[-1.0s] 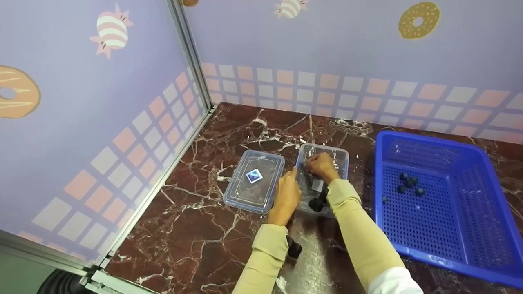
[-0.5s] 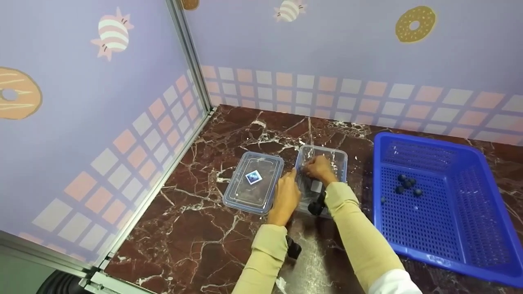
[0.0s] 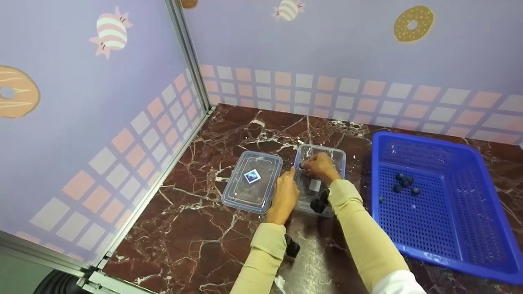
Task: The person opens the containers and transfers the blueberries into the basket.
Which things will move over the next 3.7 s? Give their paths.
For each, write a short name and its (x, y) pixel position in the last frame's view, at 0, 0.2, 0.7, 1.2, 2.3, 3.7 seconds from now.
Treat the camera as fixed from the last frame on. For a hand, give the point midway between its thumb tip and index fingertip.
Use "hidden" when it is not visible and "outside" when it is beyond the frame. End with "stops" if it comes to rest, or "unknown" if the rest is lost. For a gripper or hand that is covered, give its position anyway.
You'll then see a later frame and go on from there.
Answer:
dark blueberry: (302, 166) (304, 163) (309, 159) (316, 155) (344, 148) hidden
right hand: (300, 163) (302, 161) (307, 156) (315, 153) (342, 145) unknown

